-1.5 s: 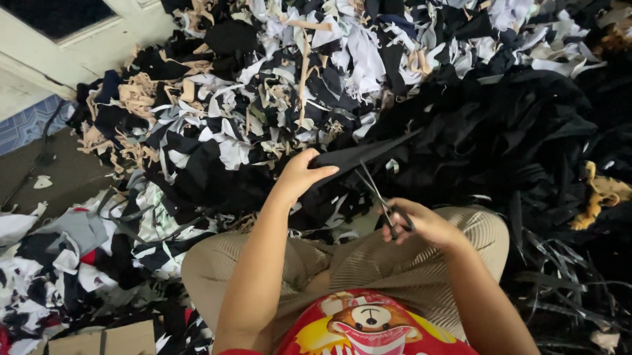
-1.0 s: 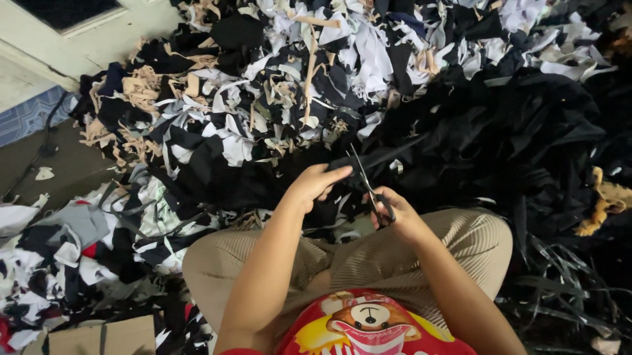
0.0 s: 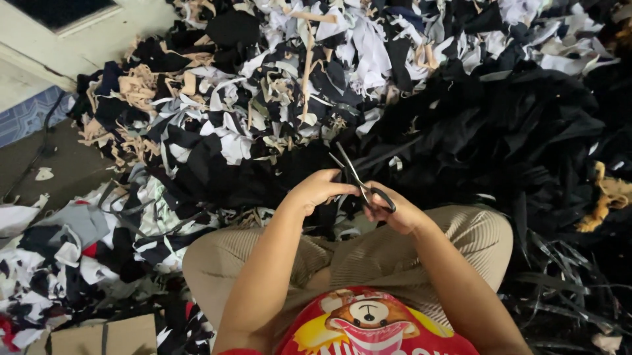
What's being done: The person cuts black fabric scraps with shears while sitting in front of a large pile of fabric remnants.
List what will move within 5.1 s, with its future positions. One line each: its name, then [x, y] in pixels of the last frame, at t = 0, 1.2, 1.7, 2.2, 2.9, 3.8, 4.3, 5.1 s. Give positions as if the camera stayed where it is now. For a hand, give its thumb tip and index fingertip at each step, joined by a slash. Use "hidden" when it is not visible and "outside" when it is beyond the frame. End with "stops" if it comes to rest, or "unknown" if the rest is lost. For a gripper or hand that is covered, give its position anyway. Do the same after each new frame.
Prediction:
black-handled metal shears: [361, 187] [446, 50] [369, 170] [380, 189] [369, 192] [348, 186] [358, 184] [366, 177]
black fabric strip: [346, 177] [369, 154] [330, 173] [332, 160] [328, 164] [320, 171] [343, 174] [354, 185]
left hand: [361, 192]/[354, 186] [340, 204]/[338, 200] [317, 132]/[334, 129] [324, 158]/[323, 143] [329, 151]/[319, 165] [312, 159]/[303, 167] [349, 177]/[345, 169] [360, 182]/[358, 186]
right hand: [372, 195]/[360, 195] [431, 75]/[447, 56] [378, 214]/[362, 185] [403, 201]/[376, 203] [374, 211]/[365, 200] [350, 198]/[346, 195] [372, 195]/[352, 192] [388, 182]/[360, 190]

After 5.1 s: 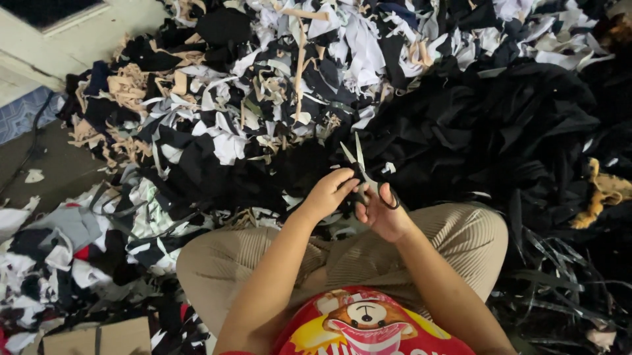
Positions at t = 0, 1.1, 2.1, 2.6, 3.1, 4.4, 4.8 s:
black-handled metal shears: [364, 176] [414, 117] [410, 140] [353, 175] [375, 164] [366, 163] [410, 139]
black fabric strip: [353, 183] [263, 135] hidden hidden hidden hidden hidden
black fabric strip: hidden hidden [328, 79] [308, 123] [266, 137] hidden hidden
left hand: [359, 180]/[357, 184] [204, 94]/[173, 114] [317, 61]/[332, 58] [287, 110]/[290, 112] [281, 133]/[252, 131] [356, 151]/[356, 152] [231, 117]/[233, 118]
right hand: [387, 180]/[359, 189] [396, 136]/[402, 127] [392, 153]/[402, 147] [362, 184]/[347, 184] [369, 171]/[369, 171] [375, 164]/[367, 173] [421, 142]/[400, 144]

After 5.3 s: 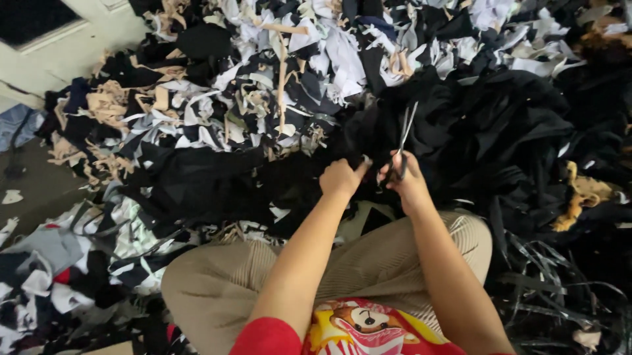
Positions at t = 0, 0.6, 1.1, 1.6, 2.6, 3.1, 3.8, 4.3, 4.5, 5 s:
black-handled metal shears: [401, 148] [372, 172] [347, 174] [362, 192] [356, 177] [355, 178] [431, 131] [411, 136] [431, 129] [434, 135]
black fabric scrap: [367, 153] [311, 113] [315, 147] [318, 161] [342, 180] [343, 182] hidden hidden hidden hidden
wide tapered black fabric strip: hidden hidden hidden hidden hidden hidden hidden [310, 130] [305, 133] [333, 163]
left hand: [366, 160]/[348, 170] [276, 94]/[283, 93] [318, 151]/[317, 160] [315, 142]/[324, 137] [351, 185]/[342, 197] [351, 190]/[342, 199] [359, 110]/[357, 69] [229, 125]/[212, 103] [228, 133]/[201, 114] [267, 161]/[268, 151]
right hand: [397, 152]/[392, 154] [405, 181]/[358, 185] [374, 190]/[340, 183] [393, 210]/[357, 202] [387, 190]/[351, 184] [389, 186]/[348, 191] [401, 142]/[419, 129] [406, 111]/[398, 123] [409, 112]/[419, 122] [403, 127]/[423, 132]

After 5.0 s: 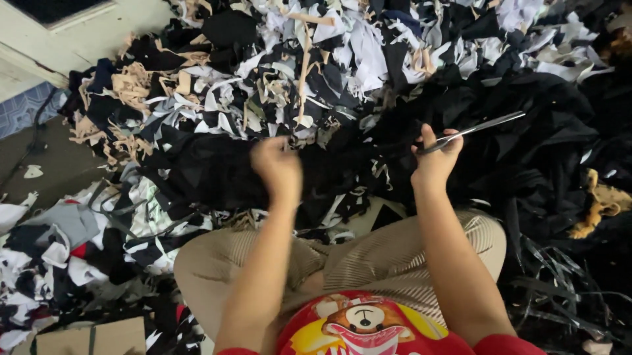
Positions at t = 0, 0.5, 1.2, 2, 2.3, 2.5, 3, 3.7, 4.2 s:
black-handled metal shears: [456, 135] [439, 118] [418, 170] [424, 172] [414, 186] [405, 196] [395, 195] [392, 193] [382, 190]
wide tapered black fabric strip: [351, 158] [379, 144] [369, 150] [376, 150] [375, 146] [373, 152] [360, 175] [378, 146] [378, 146]
left hand: [285, 152]/[286, 142] [362, 143]/[362, 141] [356, 171]/[353, 159] [376, 149]/[377, 140] [376, 158]/[371, 132] [366, 171]/[363, 113] [377, 184]/[376, 166] [357, 175]/[360, 165] [364, 156]/[363, 166]
right hand: [425, 125]/[445, 132] [421, 137]/[433, 119] [441, 189]/[412, 173] [453, 192]/[418, 171] [447, 210]/[408, 194] [435, 219]/[401, 204] [427, 218]/[392, 206] [404, 216]/[391, 197] [385, 210]/[378, 189]

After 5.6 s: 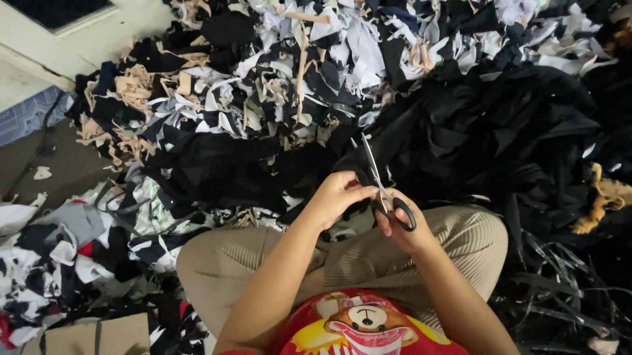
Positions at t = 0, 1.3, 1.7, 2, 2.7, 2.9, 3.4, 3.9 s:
black-handled metal shears: [381, 190] [371, 191] [393, 161] [426, 146] [390, 171] [393, 173] [392, 163] [391, 160]
wide tapered black fabric strip: [363, 168] [357, 193] [358, 191] [360, 187] hidden hidden hidden hidden
black fabric scrap: hidden hidden hidden hidden [390, 157] [380, 159] [376, 150] [374, 154]
left hand: [379, 191]/[373, 187] [358, 217]/[350, 219] [364, 226]/[353, 222] [347, 234]/[329, 228] [394, 152]/[384, 156] [394, 150]/[393, 143] [377, 142]/[377, 139] [381, 141]/[376, 144]
right hand: [398, 211]/[375, 194] [386, 200]/[376, 199] [406, 188]/[385, 206] [391, 141]/[410, 144] [365, 171]/[377, 172] [368, 176]/[379, 170] [386, 165]/[381, 171] [389, 168]/[379, 169]

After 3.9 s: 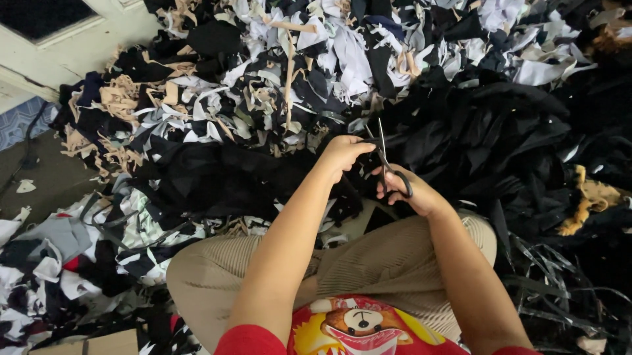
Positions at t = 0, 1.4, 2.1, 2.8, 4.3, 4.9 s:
black-handled metal shears: [385, 164] [379, 167] [382, 162] [379, 148] [436, 145] [464, 112]
long black fabric strip: hidden hidden hidden hidden [401, 144] [411, 120]
left hand: [375, 145]/[370, 147] [371, 146]/[366, 147] [373, 150]/[367, 151] [378, 150]/[371, 148] [395, 147]/[381, 152] [399, 142]/[393, 125]
right hand: [383, 171]/[373, 173] [386, 186]/[373, 171] [390, 185]/[374, 172] [395, 171]/[370, 168] [413, 157]/[427, 148] [430, 112]/[456, 106]

